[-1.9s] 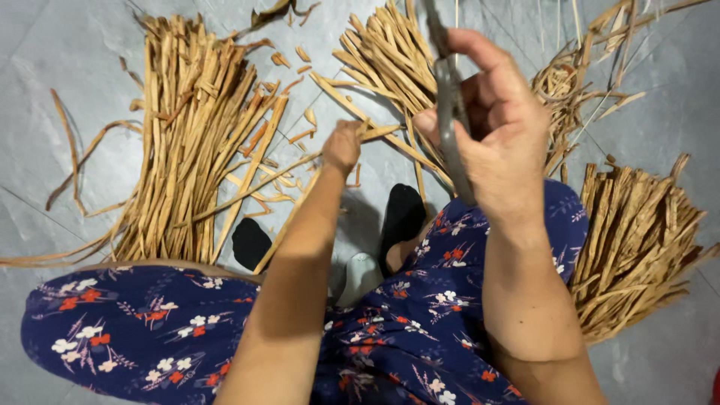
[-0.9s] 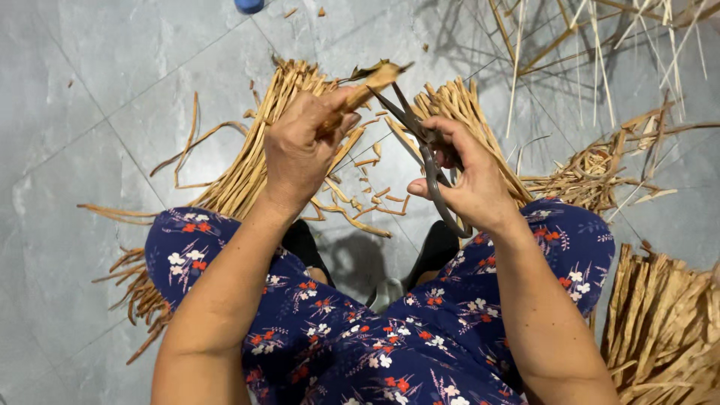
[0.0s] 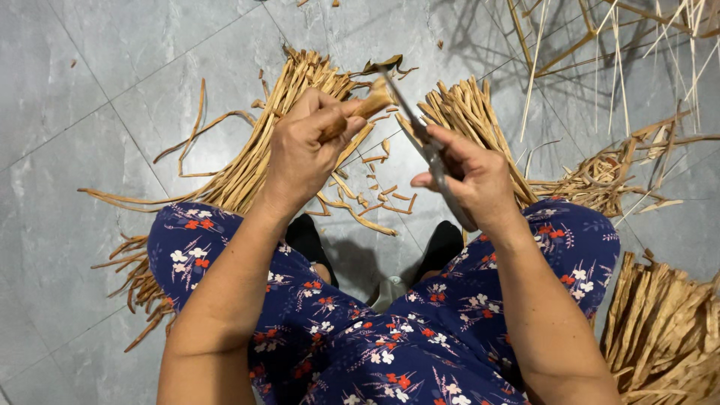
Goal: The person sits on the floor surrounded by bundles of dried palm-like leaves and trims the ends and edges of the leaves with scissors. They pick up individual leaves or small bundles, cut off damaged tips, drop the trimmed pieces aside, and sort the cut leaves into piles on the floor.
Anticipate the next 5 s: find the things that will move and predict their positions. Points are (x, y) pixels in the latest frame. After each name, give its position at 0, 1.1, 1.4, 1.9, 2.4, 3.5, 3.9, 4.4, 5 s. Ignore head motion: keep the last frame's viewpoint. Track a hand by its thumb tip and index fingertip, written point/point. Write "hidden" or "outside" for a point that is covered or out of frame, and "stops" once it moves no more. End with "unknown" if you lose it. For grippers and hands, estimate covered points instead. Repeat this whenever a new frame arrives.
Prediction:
dark metal scissors: (428, 146) (404, 146) (404, 147) (455, 131) (490, 106) (464, 101) (420, 130) (409, 132) (405, 134)
small bunch of dried leaves: (343, 121) (382, 170) (382, 170) (336, 153) (351, 189) (380, 124) (378, 171) (374, 174) (367, 176)
left hand: (362, 125)/(360, 107) (377, 121)/(383, 127) (374, 118)/(381, 128) (334, 76)/(337, 93) (368, 135)/(360, 133) (388, 57)/(395, 48) (381, 107)/(387, 104) (372, 104)/(379, 108) (371, 115)/(374, 117)
right hand: (416, 182)/(429, 129) (373, 191)/(410, 123) (377, 179)/(407, 123) (421, 144)/(438, 115) (459, 114)/(475, 94) (429, 132)/(463, 79) (385, 173)/(422, 112) (378, 160)/(403, 119) (377, 155)/(397, 121)

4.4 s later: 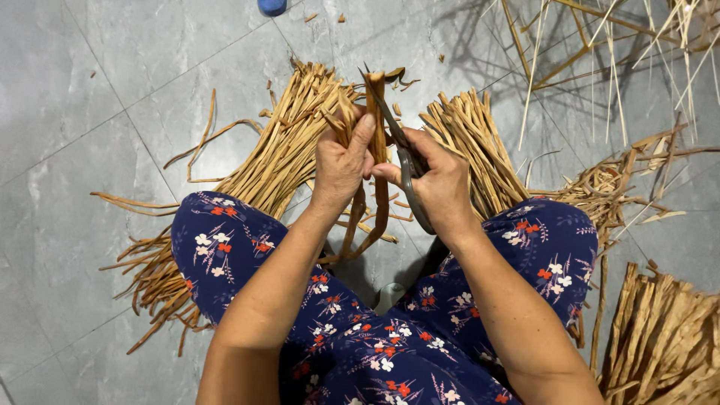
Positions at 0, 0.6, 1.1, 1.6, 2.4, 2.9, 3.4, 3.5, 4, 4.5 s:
dark metal scissors: (403, 146) (399, 148) (468, 136) (457, 116) (454, 111) (434, 140) (420, 150) (417, 147) (412, 149) (431, 146)
small bunch of dried leaves: (369, 186) (362, 187) (294, 175) (338, 184) (341, 159) (332, 132) (336, 135) (334, 132) (332, 128) (329, 129)
left hand: (368, 119)/(374, 123) (367, 130)/(369, 131) (268, 64)/(266, 74) (344, 138)/(340, 128) (361, 99)/(357, 96) (358, 109)/(356, 98) (352, 127)/(349, 116) (361, 132)/(348, 116) (359, 130)/(342, 109) (353, 130)/(337, 118)
right hand: (373, 172)/(398, 134) (371, 167)/(392, 136) (440, 142)/(448, 126) (428, 131)/(443, 113) (425, 136)/(450, 100) (406, 173)/(433, 120) (395, 186)/(416, 142) (392, 182)/(412, 143) (389, 176)/(403, 151) (409, 160)/(417, 143)

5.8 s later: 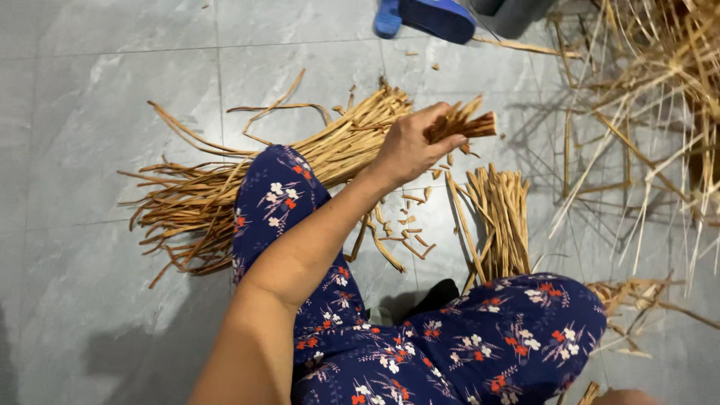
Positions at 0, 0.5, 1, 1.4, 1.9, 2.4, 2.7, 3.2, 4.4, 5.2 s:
dark metal scissors: hidden hidden hidden (483, 179) (477, 184) (474, 190) (480, 192) (476, 192) (550, 207) (541, 206)
small bunch of dried leaves: (441, 129) (435, 128) (411, 177) (424, 189) (427, 206) (431, 209) (434, 213) (431, 216) (358, 189) (358, 220)
left hand: (465, 138)/(455, 116) (466, 130)/(455, 101) (463, 144)/(468, 135) (460, 139)/(461, 130) (464, 154)/(469, 157) (466, 155)/(468, 155) (469, 164)/(471, 170) (465, 164)/(465, 169) (416, 109)/(402, 106) (374, 183)/(371, 178)

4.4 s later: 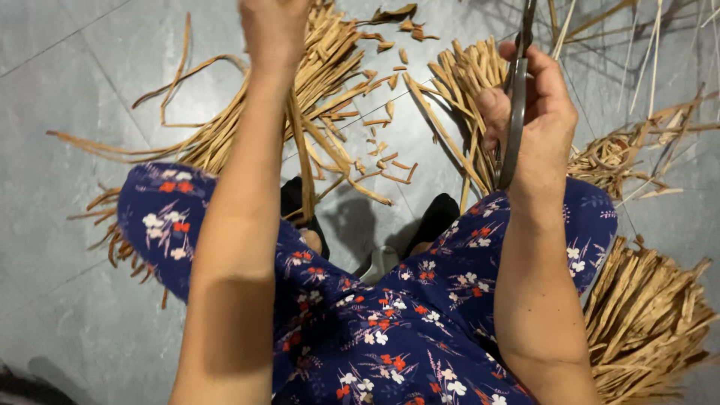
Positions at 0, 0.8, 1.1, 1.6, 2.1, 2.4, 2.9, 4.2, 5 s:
dark metal scissors: (520, 70) (512, 71) (514, 68) (477, 76) (444, 95) (434, 94) (430, 90) (408, 92) (408, 97)
small bunch of dried leaves: (302, 129) (332, 155) (334, 140) (329, 77) (324, 72) (322, 70) (323, 69) (351, 124) (354, 134)
left hand: outside (333, 107)/(329, 102) (358, 78)/(341, 64) (373, 22)/(368, 9) (362, 70)/(354, 46) (363, 66)/(340, 49) (355, 70)/(342, 48) (381, 85)/(385, 72) (385, 88)/(387, 81)
right hand: (479, 89)/(506, 52) (480, 96)/(504, 60) (480, 98)/(507, 58) (443, 118)/(480, 61) (418, 146)/(445, 83) (409, 136)/(434, 79) (401, 140)/(428, 82) (365, 133)/(413, 70) (366, 130)/(413, 81)

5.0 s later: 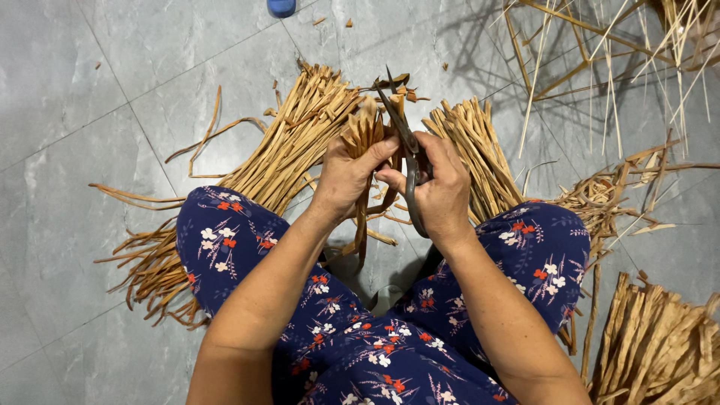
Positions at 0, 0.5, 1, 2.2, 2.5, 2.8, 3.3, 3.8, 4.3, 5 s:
dark metal scissors: (409, 149) (414, 146) (398, 135) (529, 172) (513, 165) (485, 164) (523, 145) (451, 143) (436, 148) (447, 134)
small bunch of dried leaves: (366, 180) (369, 178) (374, 179) (386, 127) (340, 97) (307, 89) (273, 119) (253, 112) (258, 108) (267, 125)
left hand: (391, 142)/(392, 137) (396, 146)/(397, 141) (388, 138)/(394, 114) (299, 55)/(322, 48) (253, 13)/(268, 4) outside outside/(235, 1) (281, 58)/(301, 60) (272, 98)/(301, 121) (271, 133)/(281, 163)
right hand: (376, 176)/(413, 136) (388, 166)/(404, 144) (376, 173)/(399, 130) (466, 160)/(496, 140) (460, 166)/(477, 147) (446, 174)/(449, 167) (502, 144)/(515, 128) (433, 161)/(444, 127) (425, 171)/(424, 139) (441, 148)/(429, 138)

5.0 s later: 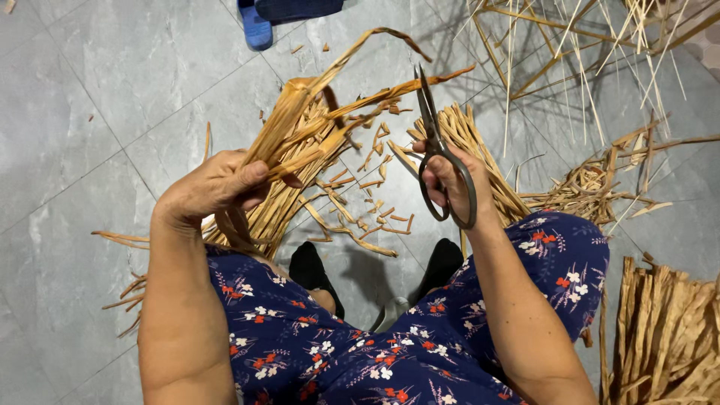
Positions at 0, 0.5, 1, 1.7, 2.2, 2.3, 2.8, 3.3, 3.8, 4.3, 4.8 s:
dark metal scissors: (435, 144) (426, 146) (432, 136) (441, 143) (441, 135) (446, 135) (395, 162) (404, 150) (353, 183) (373, 162) (383, 154)
small bunch of dried leaves: (261, 158) (264, 165) (275, 177) (268, 179) (266, 178) (250, 171) (227, 168) (217, 171) (224, 181) (200, 175) (185, 165)
left hand: (265, 164)/(278, 191) (265, 174)/(285, 194) (283, 191)/(289, 208) (274, 189)/(280, 208) (268, 196)/(278, 210) (255, 189)/(270, 203) (233, 189)/(253, 203) (221, 191)/(247, 198) (224, 203)/(255, 201) (201, 194)/(232, 197) (185, 174)/(221, 177)
right hand: (430, 158)/(418, 149) (429, 167)/(410, 151) (442, 151)/(414, 144) (441, 160)/(422, 151) (444, 146)/(424, 149) (448, 146)/(427, 149) (403, 169)/(381, 171) (408, 155)/(390, 169) (370, 178)/(338, 193) (383, 163)/(360, 179) (385, 156)/(370, 175)

